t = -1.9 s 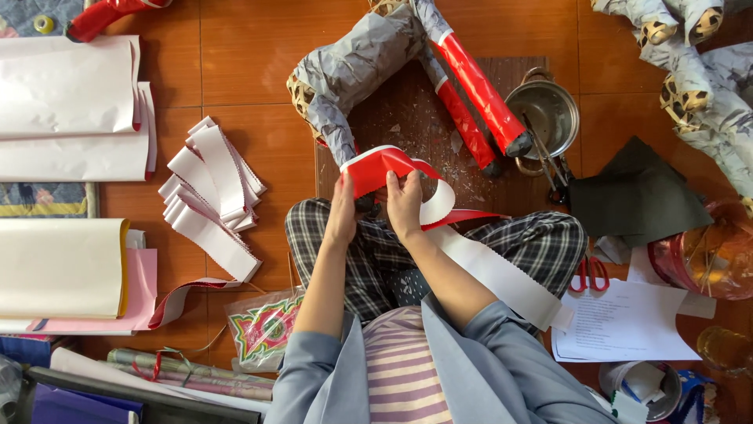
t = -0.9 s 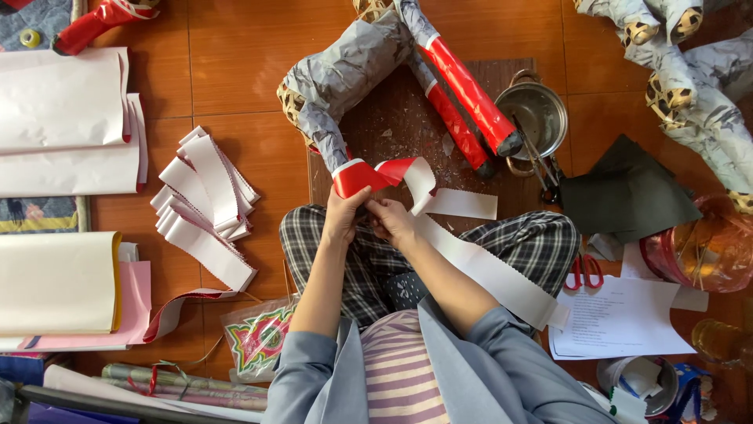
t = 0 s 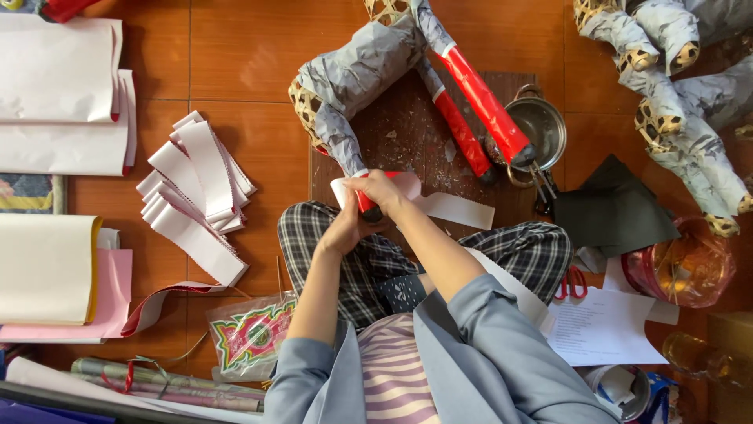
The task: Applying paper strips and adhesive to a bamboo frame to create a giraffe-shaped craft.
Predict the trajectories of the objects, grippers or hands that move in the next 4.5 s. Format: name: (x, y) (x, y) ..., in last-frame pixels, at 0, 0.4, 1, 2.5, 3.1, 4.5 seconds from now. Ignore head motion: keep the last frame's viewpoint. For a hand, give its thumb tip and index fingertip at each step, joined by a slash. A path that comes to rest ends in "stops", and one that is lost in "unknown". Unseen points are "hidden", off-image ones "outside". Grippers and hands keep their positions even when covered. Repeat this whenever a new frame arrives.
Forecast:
bamboo giraffe frame with red legs: (362, 68) (368, 71) (369, 68) (357, 78) (346, 69) (348, 76)
red paper strip with white back: (406, 188) (331, 194) (314, 190) (415, 179) (255, 122) (342, 180)
left hand: (349, 188)/(375, 184) (324, 211)/(286, 197) (318, 191)/(327, 187) (369, 190)/(353, 174) (304, 125)/(276, 116) (367, 179)/(339, 159)
right hand: (347, 181)/(346, 186) (349, 190)/(348, 187) (352, 179)/(349, 177) (334, 169)/(345, 182) (346, 169)/(354, 158) (334, 160)/(341, 166)

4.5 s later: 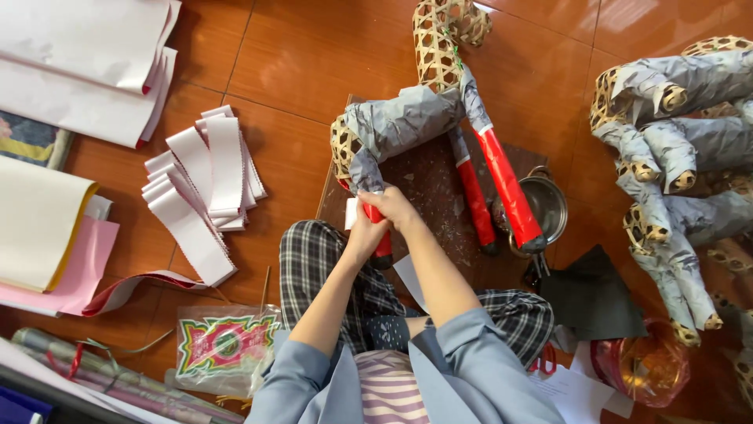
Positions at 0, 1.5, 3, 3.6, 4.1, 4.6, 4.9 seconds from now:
bamboo giraffe frame with red legs: (400, 121) (396, 116) (398, 115) (403, 110) (408, 111) (407, 120) (417, 100)
red paper strip with white back: (362, 212) (386, 157) (340, 189) (341, 139) (340, 138) hidden hidden
left hand: (388, 217)/(363, 191) (391, 166)/(391, 155) (364, 191)/(369, 189) (345, 141)/(323, 127) (336, 147)/(329, 120) (342, 128)/(331, 121) (352, 201)/(354, 196)
right hand: (361, 192)/(364, 198) (364, 194)/(378, 173) (364, 171)/(350, 181) (363, 198)/(366, 183) (365, 196)/(362, 185) (367, 224)/(371, 202) (377, 202)/(375, 167)

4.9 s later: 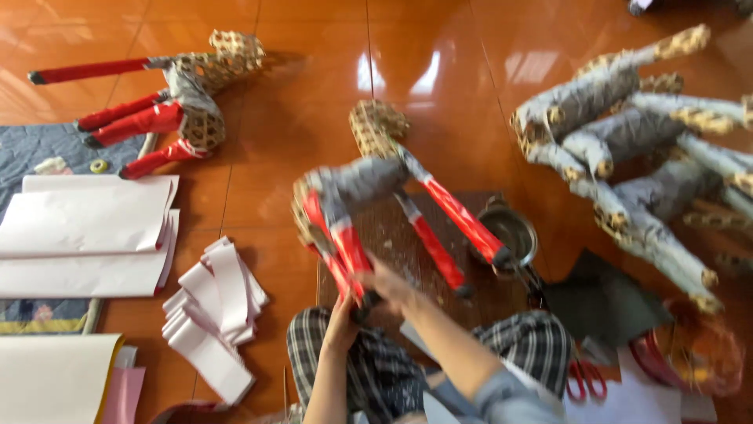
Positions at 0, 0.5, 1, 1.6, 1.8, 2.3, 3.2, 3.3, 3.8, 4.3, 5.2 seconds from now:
bamboo giraffe frame with red legs: (359, 188) (289, 172) (293, 209) (282, 214) (279, 214) (285, 210) (269, 218) stops
long red paper strip with white back: (515, 377) (515, 377) (515, 377) (515, 377) (515, 377) (515, 377) (424, 351) (429, 354) (445, 384) (440, 380) (428, 339)
left hand: (346, 284)/(349, 280) (324, 323)/(296, 297) (304, 294)/(244, 271) (304, 306)/(259, 268) (305, 304)/(247, 274) (311, 343)/(275, 304) (389, 336)/(403, 312) (382, 328)/(392, 311) (461, 373)/(465, 369) (436, 374)/(440, 355) (417, 339)/(419, 323)
right hand: (354, 275)/(350, 249) (371, 316)/(359, 276) (366, 326)/(358, 291) (368, 321)/(360, 291) (364, 323)/(355, 290) (360, 332)/(355, 286) (442, 357)/(443, 342) (461, 370)/(464, 354) (454, 369)/(460, 370) (444, 358)/(443, 362) (386, 375)/(385, 364)

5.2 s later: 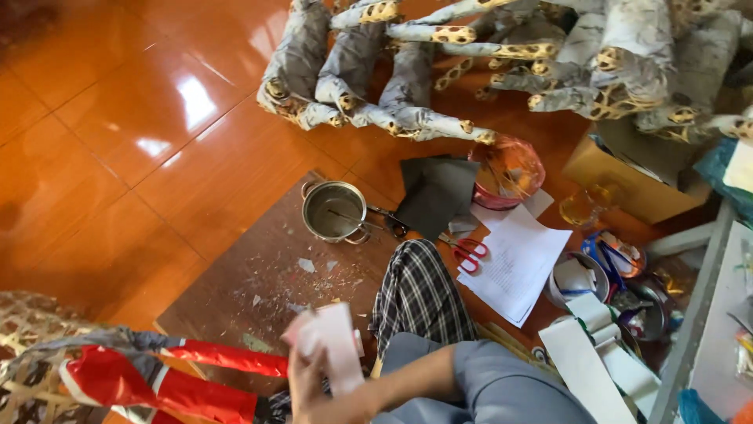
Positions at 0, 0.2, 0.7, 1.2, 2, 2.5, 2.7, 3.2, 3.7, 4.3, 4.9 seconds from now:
long red paper strip with white back: (333, 342) (316, 349) (310, 341) (304, 306) (316, 313) (320, 309) (318, 310) (312, 312) (285, 303) (288, 321) (278, 328)
torn-off white-backed paper strip: hidden (279, 340) (273, 319) (332, 342) (328, 360) stops
thin glue brush: (356, 220) (356, 220) (356, 220) (359, 225) (365, 252) (320, 299) (300, 269) (308, 309) (315, 328) (336, 352) (368, 241)
left hand: (326, 348)/(321, 333) (300, 356)/(287, 343) (330, 357)/(315, 348) (332, 353)/(332, 346) (335, 347)/(337, 345) (348, 350)/(342, 342) (348, 351)/(344, 343) (346, 346)/(346, 340) (318, 332)/(322, 318) (288, 330)/(290, 315) (274, 336)/(281, 314)
right hand: (313, 408)/(308, 399) (319, 345)/(341, 342) (296, 328)/(289, 317) (380, 237)/(373, 224) (389, 258)/(383, 257) (361, 314)/(341, 293) (337, 289)/(320, 267) (346, 324)/(328, 300) (365, 337)/(340, 319) (381, 358)/(380, 346) (396, 259)/(398, 252)

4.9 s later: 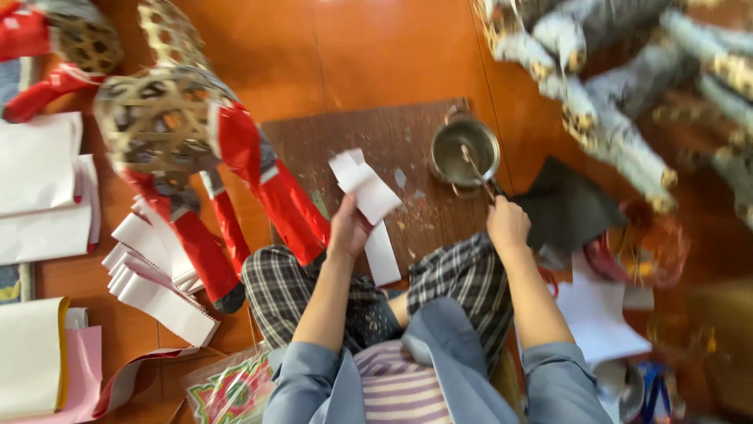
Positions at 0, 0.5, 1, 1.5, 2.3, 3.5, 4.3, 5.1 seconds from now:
bamboo giraffe frame with red legs: (165, 118) (165, 118) (165, 118) (165, 118) (165, 118) (180, 94) (194, 123) (204, 131)
long red paper strip with white back: (367, 188) (378, 178) (236, 269) (253, 219) (234, 176) (182, 170) (165, 192) (186, 198)
left hand: (347, 193)/(362, 181) (343, 179)/(368, 154) (153, 289)/(162, 266) (207, 257)/(202, 250) (195, 210)/(196, 205) (222, 188)/(187, 166) (151, 193)/(160, 186) (162, 176)/(175, 181)
right hand: (490, 208)/(497, 204) (401, 203)/(397, 201) (361, 290)/(353, 287) (265, 209)/(257, 205) (262, 151)/(277, 159) (184, 151)/(197, 164) (207, 183)/(195, 131) (181, 177)/(188, 124)

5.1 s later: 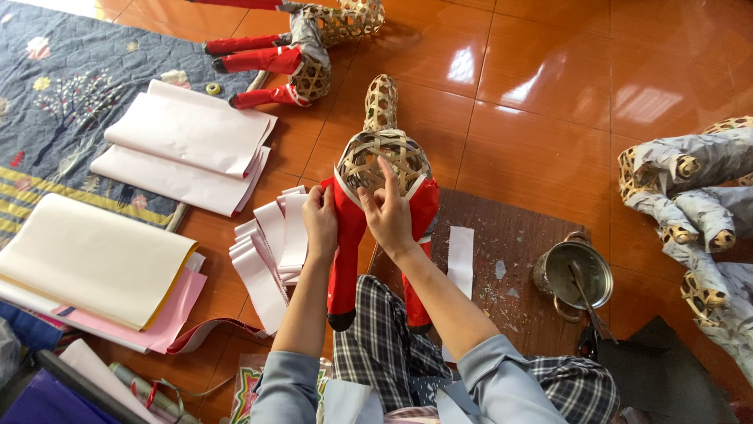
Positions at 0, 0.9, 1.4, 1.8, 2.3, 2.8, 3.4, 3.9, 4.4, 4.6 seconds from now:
long red paper strip with white back: (346, 206) (344, 220) (343, 217) (344, 223) (345, 220) (351, 230) stops
torn-off white-backed paper strip: (459, 273) (459, 273) (459, 273) (459, 273) (459, 273) (459, 273) (500, 298) (493, 295) (471, 290) (464, 292)
thin glue brush: (586, 298) (586, 298) (586, 298) (586, 298) (586, 298) (586, 298) (609, 299) (581, 308) (488, 306) (475, 280)
left hand: (330, 186)/(335, 193) (326, 174)/(333, 182) (319, 206)/(322, 185) (337, 252)/(333, 233) (333, 251)/(349, 244) (375, 313)/(388, 320) (457, 357)/(442, 336) (448, 345)/(439, 324) (447, 339)/(449, 331) (443, 346)/(446, 338)
right hand: (360, 189)/(383, 158) (361, 195)/(372, 158) (363, 195)/(368, 155) (350, 203)/(369, 158) (354, 202)/(375, 157) (474, 325)/(478, 313) (604, 332)/(610, 312) (576, 327)/(575, 328) (497, 345)/(495, 326) (480, 321)/(477, 295)

